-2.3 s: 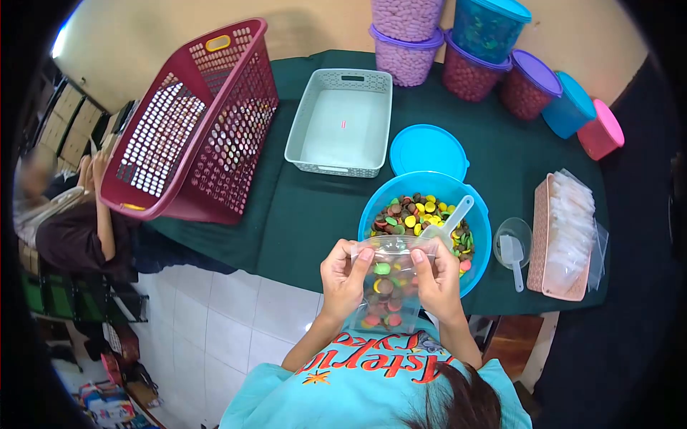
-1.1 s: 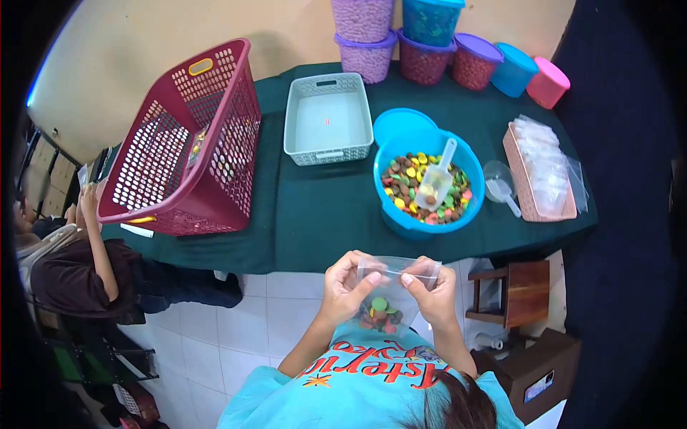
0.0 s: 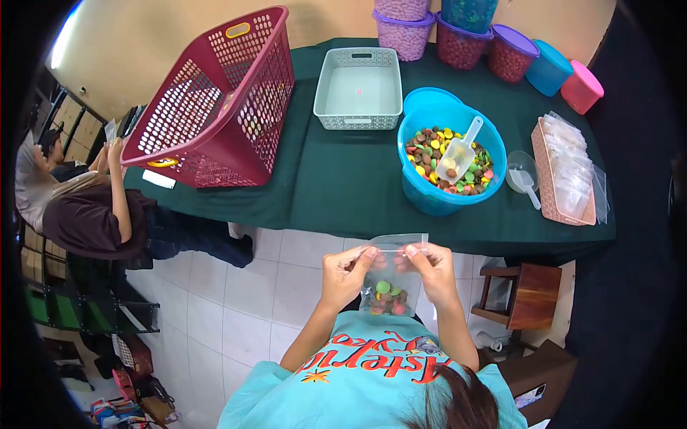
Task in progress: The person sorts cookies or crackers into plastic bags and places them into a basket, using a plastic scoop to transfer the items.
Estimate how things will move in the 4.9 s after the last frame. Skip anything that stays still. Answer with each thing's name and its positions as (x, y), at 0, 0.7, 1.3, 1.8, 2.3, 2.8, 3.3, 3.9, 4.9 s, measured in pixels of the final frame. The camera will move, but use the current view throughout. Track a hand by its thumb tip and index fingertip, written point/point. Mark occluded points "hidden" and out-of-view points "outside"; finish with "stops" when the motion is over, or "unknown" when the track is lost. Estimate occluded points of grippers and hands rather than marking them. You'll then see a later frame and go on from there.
clear zip bag of colorful cookies: (391, 277) (354, 211) (348, 171) (368, 159) (373, 173) (355, 172) (346, 162) (342, 163) (216, 84)
left hand: (373, 254)/(380, 250) (333, 176)/(334, 173) (303, 132)/(297, 139) (302, 137)/(311, 131) (380, 162)/(370, 149) (351, 154)/(346, 150) (348, 149)/(346, 140) (309, 134)/(334, 135) (188, 76)/(199, 73)
right hand: (408, 249)/(398, 252) (344, 178)/(343, 172) (363, 157)/(369, 136) (393, 140)/(390, 128) (398, 160)/(393, 145) (392, 169)/(392, 146) (360, 159)/(369, 146) (357, 157)/(369, 147) (331, 185)/(333, 163)

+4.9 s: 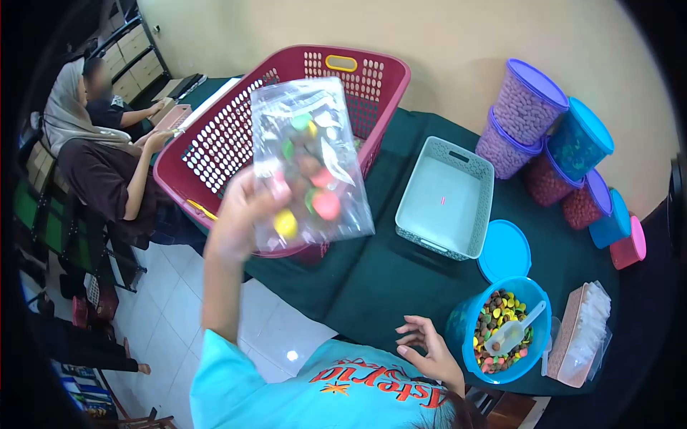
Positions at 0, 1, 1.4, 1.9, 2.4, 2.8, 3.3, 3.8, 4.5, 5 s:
clear zip bag of colorful cookies: (308, 163) (323, 180) hidden hidden hidden hidden hidden hidden hidden hidden
left hand: (284, 184)/(297, 162) (402, 342)/(406, 354) (429, 397)/(442, 392) outside (549, 411)/(550, 410) (582, 370)/(584, 362) (565, 403)/(569, 384) (563, 406)/(561, 388) (528, 426)/(522, 407) outside/(471, 414)
right hand: (399, 349)/(407, 319) (389, 360)/(399, 343) (431, 399)/(442, 377) outside outside/(527, 423) (565, 409)/(567, 403) (581, 375)/(587, 366) (577, 363)/(583, 355) (592, 355)/(594, 353) (597, 371)/(600, 369)

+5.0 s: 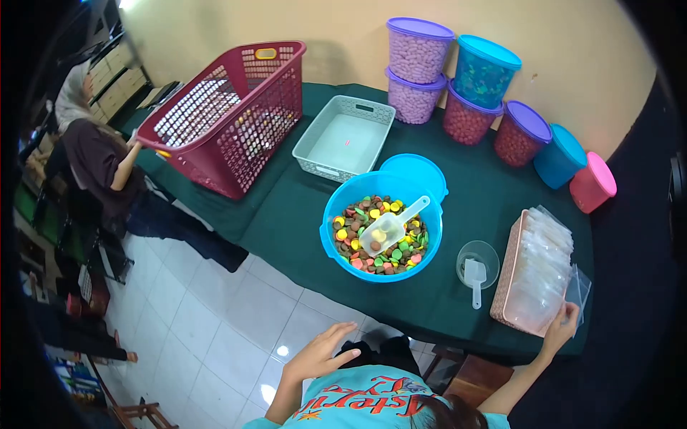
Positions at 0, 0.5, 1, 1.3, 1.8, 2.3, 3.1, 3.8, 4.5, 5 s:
empty clear zip bag: (540, 300) (389, 254) (327, 222) (330, 194) (295, 203) (296, 209) (313, 224) (314, 235) (308, 241) (298, 230)
left hand: (359, 355)/(356, 328) (323, 272)/(325, 247) (287, 229)/(290, 222) (285, 195)/(274, 171) (291, 248)/(312, 179) (282, 250)/(310, 189) (319, 272)/(317, 195) (339, 277)/(303, 207) (320, 285)/(329, 222) (305, 268)/(320, 229)
right hand: (563, 308)/(567, 305) (427, 236)/(430, 233) (384, 227)/(381, 204) (370, 212)/(366, 208) (306, 223)/(309, 217) (298, 219)/(305, 220) (334, 231)/(327, 233) (336, 246)/(332, 241) (324, 249)/(334, 222) (298, 248)/(327, 222)

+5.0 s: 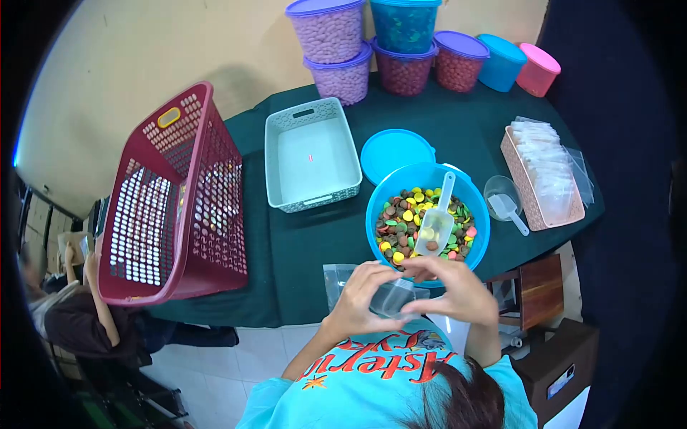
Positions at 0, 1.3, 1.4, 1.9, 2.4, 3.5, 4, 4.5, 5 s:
empty clear zip bag: (379, 293) (392, 286) (393, 288) (358, 274) (355, 235) (337, 229) (332, 252) (338, 239) (378, 246)
large translucent plastic scoop: (436, 226) (445, 239) (438, 251) (410, 256) (408, 268) (374, 235) (363, 253) (360, 237) (391, 257)
left hand: (405, 318)/(398, 275) (429, 288)/(392, 252) (430, 288)/(393, 254) (403, 277)/(388, 238) (404, 281)/(418, 246) (388, 241)/(372, 219) (397, 264)/(378, 236) (248, 290)/(281, 232) (337, 217)/(337, 236)
right hand: (405, 313)/(407, 266) (483, 213)/(482, 207) (477, 227)/(473, 224) (451, 253)/(446, 242) (434, 285)/(436, 277) (416, 262)/(416, 247) (410, 284)/(423, 269) (410, 268)/(412, 258) (438, 283)/(442, 271)

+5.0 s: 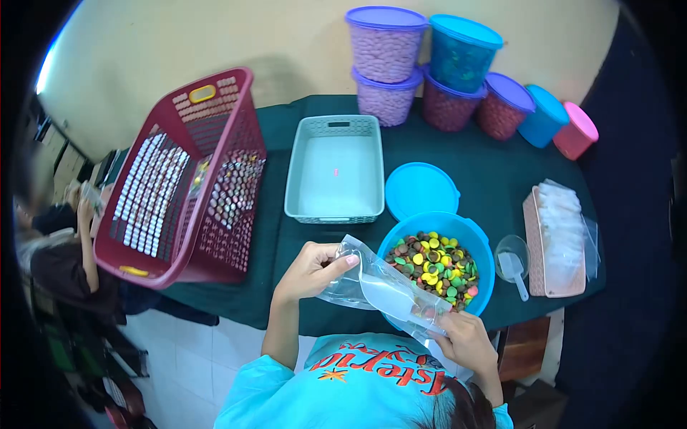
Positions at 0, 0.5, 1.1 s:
empty clear zip bag: (386, 292) (410, 282) (400, 296)
large translucent plastic scoop: (394, 299) (422, 292) (410, 296)
left hand: (355, 257)/(349, 273) (370, 258)/(359, 271) (342, 282)/(323, 256)
right hand: (432, 335)/(439, 327) (451, 332)/(456, 324) (450, 325)/(457, 314)

